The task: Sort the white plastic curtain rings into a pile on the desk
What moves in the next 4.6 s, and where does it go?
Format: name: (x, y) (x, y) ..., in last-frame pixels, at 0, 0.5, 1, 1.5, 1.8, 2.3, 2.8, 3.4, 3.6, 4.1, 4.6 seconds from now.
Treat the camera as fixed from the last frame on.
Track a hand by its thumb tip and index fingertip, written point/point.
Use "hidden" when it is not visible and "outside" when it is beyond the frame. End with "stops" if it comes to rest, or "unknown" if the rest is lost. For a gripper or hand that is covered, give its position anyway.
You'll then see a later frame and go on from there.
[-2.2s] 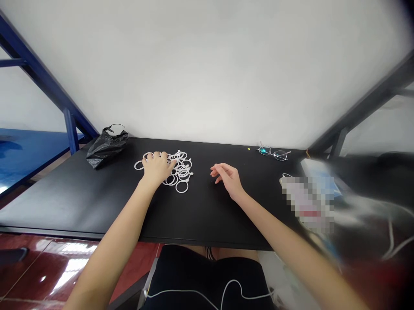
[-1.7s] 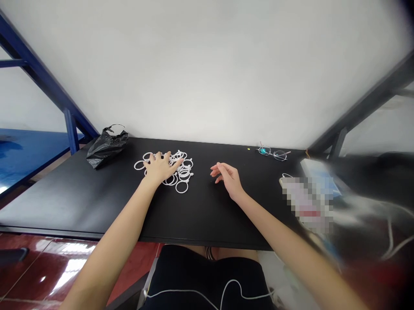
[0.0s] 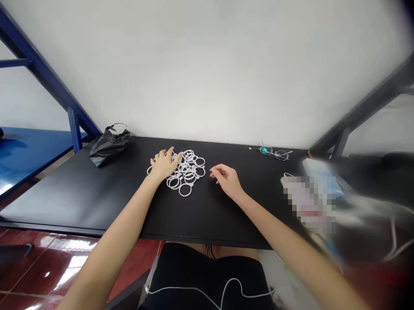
heap of white curtain rings: (184, 171) (187, 172) (190, 172) (195, 176) (197, 179) (195, 181) (192, 183) stops
left hand: (180, 154)/(173, 148) (188, 157)/(187, 153) (193, 163)/(193, 156) (199, 168)/(201, 162) (202, 172)/(205, 167) (199, 165)/(202, 169) (198, 163)/(198, 166) (194, 155)/(192, 161) (194, 157)/(191, 157) (195, 157)/(192, 156) (191, 156)/(191, 154)
right hand: (212, 169)/(211, 174) (207, 175)/(208, 173) (202, 183)/(202, 177) (207, 176)/(206, 165) (209, 173)/(209, 163) (213, 174)/(213, 172) (216, 176)/(214, 173) (217, 176)/(215, 172) (218, 176)/(216, 171) (218, 173)/(215, 167) (215, 177)/(212, 173)

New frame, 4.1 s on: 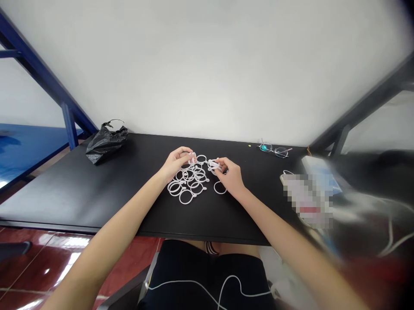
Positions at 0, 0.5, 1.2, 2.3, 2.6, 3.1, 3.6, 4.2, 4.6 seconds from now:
bunch of white curtain rings: (192, 158) (189, 156) (190, 161) (205, 166) (195, 159) (195, 160) (203, 170) (207, 171) (209, 171)
left hand: (194, 154)/(191, 153) (190, 153)/(190, 151) (191, 150)/(199, 152) (197, 152)/(210, 155) (189, 146)/(201, 150) (190, 146)/(201, 147) (194, 150)/(209, 157) (213, 188)/(214, 193) (219, 191)/(220, 197)
right hand: (218, 170)/(215, 164) (215, 174)/(211, 170) (212, 165)/(216, 169) (214, 164)/(213, 165) (216, 165)/(217, 165) (219, 163)/(218, 164) (213, 165)/(210, 165) (210, 173)/(201, 176) (205, 171)/(201, 169)

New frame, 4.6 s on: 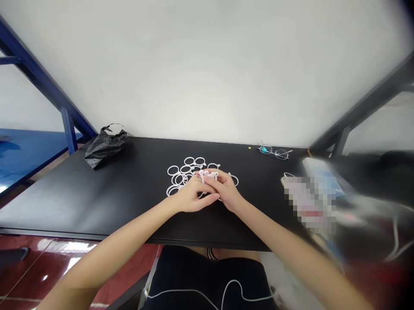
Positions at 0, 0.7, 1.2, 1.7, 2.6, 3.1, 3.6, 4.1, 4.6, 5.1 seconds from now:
bunch of white curtain rings: (208, 176) (208, 175) (200, 181) (196, 183) (142, 169) (134, 168) stops
bunch of white curtain rings: hidden hidden hidden hidden hidden hidden (176, 177) (179, 165) (182, 164) (187, 158)
left hand: (219, 196)/(220, 202) (205, 180)/(189, 180) (202, 179)/(208, 174) (208, 176)/(206, 182) (145, 168)/(136, 169) (172, 181)/(175, 171) (176, 176)/(173, 176) (183, 166)/(183, 163) (182, 167)/(181, 165) (187, 158)/(187, 157)
right hand: (204, 176)/(201, 173) (205, 187)/(206, 181) (193, 188)/(197, 196) (196, 199)/(199, 207) (221, 161)/(221, 163) (215, 175)/(213, 175) (217, 173)/(215, 174) (216, 173)/(214, 176) stops

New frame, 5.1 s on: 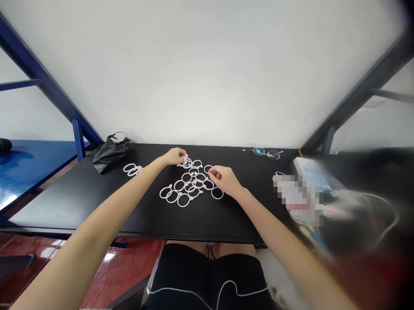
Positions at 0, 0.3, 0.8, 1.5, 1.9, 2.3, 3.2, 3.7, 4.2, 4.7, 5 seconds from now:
bunch of white curtain rings: (185, 161) (186, 157) (197, 173) (194, 172) (192, 172) (192, 175) (197, 179) (200, 177) (202, 183) (197, 174) (199, 177)
left hand: (185, 161)/(185, 160) (186, 158)/(188, 156) (207, 171)/(208, 162) (206, 170)/(208, 165) (202, 165)/(208, 161) (204, 167)/(209, 165) (212, 169)/(220, 171) (208, 180)/(215, 173) (205, 185)/(218, 177) (208, 177)/(205, 182) (203, 181)/(200, 183)
right hand: (210, 174)/(210, 177) (210, 174)/(209, 178) (206, 169)/(204, 165) (199, 180)/(203, 177) (200, 181)/(199, 171) (200, 177)/(200, 180) (193, 195)/(195, 193) (200, 192)/(191, 188) (199, 178)/(195, 199) (202, 173)/(203, 175) (198, 180)/(195, 183)

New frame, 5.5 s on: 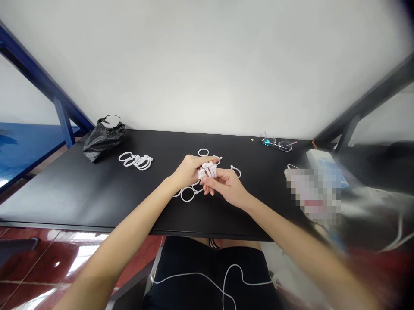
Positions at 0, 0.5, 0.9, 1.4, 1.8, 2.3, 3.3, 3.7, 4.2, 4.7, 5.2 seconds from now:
bunch of white curtain rings: (208, 171) (204, 163) (142, 152) (138, 159) stops
bunch of white curtain rings: hidden hidden hidden hidden hidden (167, 178) (179, 175) (189, 179) (184, 187) (185, 193) (207, 163)
left hand: (213, 171)/(218, 164) (206, 162)/(204, 166) (140, 153)/(133, 154) (137, 154)/(130, 154) (173, 180)/(174, 174) (169, 182)/(170, 178) (178, 173)/(180, 172) (185, 176)/(188, 174) (183, 182)/(186, 180) (179, 188)/(186, 188) (210, 162)/(210, 156)
right hand: (204, 178)/(203, 186) (208, 172)/(205, 170) (223, 153)/(219, 155) (226, 151)/(223, 155) (224, 153)/(223, 155) (221, 156)/(221, 159) (222, 157)/(222, 158) (221, 157)/(222, 159) (221, 157)/(221, 159) (221, 157)/(221, 160) (215, 169)/(215, 164)

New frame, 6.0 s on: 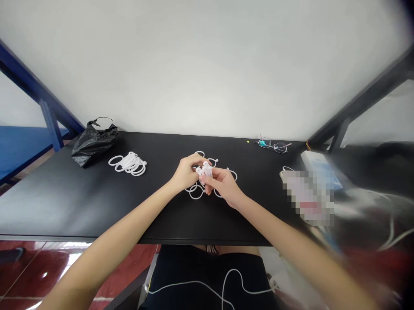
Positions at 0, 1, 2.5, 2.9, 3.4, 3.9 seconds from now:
bunch of white curtain rings: (204, 171) (201, 170) (147, 162) stops
small bunch of white curtain rings: (195, 190) (195, 190) (196, 189) (197, 190) (188, 160) (200, 169)
white curtain ring: hidden hidden (210, 184) (212, 187) (210, 185) (228, 190)
left hand: (202, 173)/(209, 167) (202, 171)/(200, 174) (200, 198)/(191, 190) (198, 197)/(193, 195) (194, 168)/(192, 170) (204, 177)/(201, 177)
right hand: (200, 177)/(201, 180) (203, 177)/(198, 179) (206, 187)/(208, 186) (212, 191)/(210, 192) (213, 188)/(215, 193) (229, 199)/(231, 204)

